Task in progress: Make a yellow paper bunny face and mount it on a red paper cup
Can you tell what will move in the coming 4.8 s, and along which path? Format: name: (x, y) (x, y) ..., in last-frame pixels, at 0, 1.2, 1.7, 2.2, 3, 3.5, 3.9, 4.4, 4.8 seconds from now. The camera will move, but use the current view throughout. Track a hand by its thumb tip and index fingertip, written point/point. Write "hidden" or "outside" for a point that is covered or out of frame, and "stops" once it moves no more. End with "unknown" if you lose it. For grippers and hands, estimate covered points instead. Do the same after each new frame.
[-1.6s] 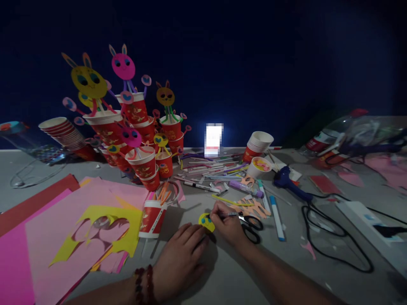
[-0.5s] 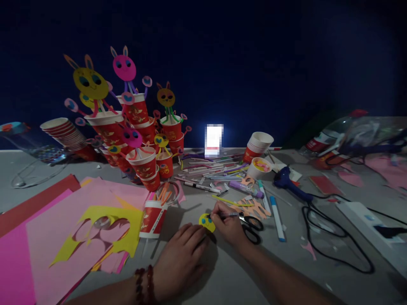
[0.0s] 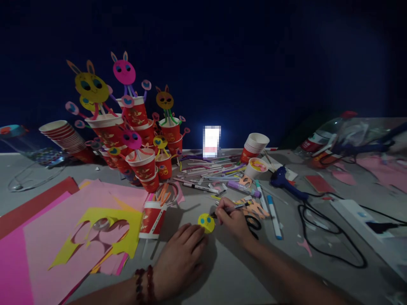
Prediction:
thin black pen: (234, 208) (230, 216) stops

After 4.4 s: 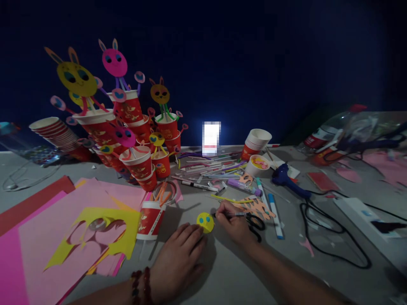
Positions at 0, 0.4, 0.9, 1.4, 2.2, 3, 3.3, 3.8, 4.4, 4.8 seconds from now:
thin black pen: (232, 215) (232, 215) (232, 215) (232, 215) (231, 215) (231, 215) (232, 214) (233, 216) (262, 234) (282, 248)
left hand: (207, 269)/(207, 243) (208, 269)/(208, 242) (207, 268)/(208, 243) (208, 269)/(209, 241) (207, 268)/(207, 242) (207, 269)/(209, 241) (208, 269)/(208, 243) (206, 270)/(210, 241) (198, 253)/(205, 246) (204, 252)/(196, 260)
right hand: (218, 212)/(220, 218) (219, 212)/(221, 218) (218, 213)/(221, 218) (217, 213)/(219, 218) (217, 214)/(219, 219) (217, 213)/(219, 218) (218, 211)/(219, 216) (218, 208)/(215, 205) (244, 227)/(239, 224) (265, 232)/(258, 221)

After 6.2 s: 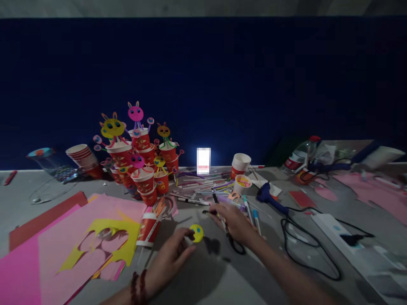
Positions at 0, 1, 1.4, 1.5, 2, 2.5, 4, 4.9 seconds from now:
thin black pen: (223, 220) (237, 267) (237, 274) (237, 273) (234, 261) (233, 259) (194, 202) (194, 202)
white marker with black tip: (194, 201) (194, 201) (194, 201) (194, 201) (194, 201) (194, 201) (221, 215) (217, 223)
left hand: (194, 247)/(195, 238) (201, 249)/(200, 257) (202, 254)/(205, 266) (202, 255)/(206, 266) (205, 253)/(206, 265) (203, 249)/(208, 257) (203, 225)/(201, 225) (193, 257)/(194, 253)
right hand: (213, 217)/(208, 215) (226, 254)/(213, 266) (225, 256)/(214, 269) (226, 257)/(215, 270) (226, 244)/(219, 258) (228, 246)/(223, 261) (231, 215)/(228, 214) (202, 227)/(202, 228)

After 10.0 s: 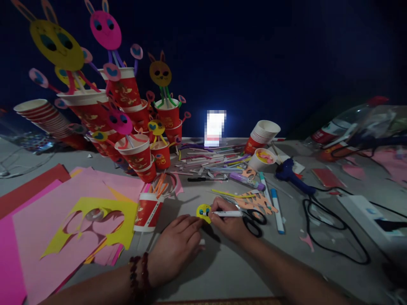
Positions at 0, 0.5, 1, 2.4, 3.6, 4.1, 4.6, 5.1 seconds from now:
right hand: (211, 212)/(215, 217) (213, 211)/(215, 216) (212, 211)/(216, 216) (211, 211)/(215, 215) (211, 211)/(216, 216) (212, 211)/(216, 216) (212, 211)/(216, 216) (217, 206)/(219, 208)

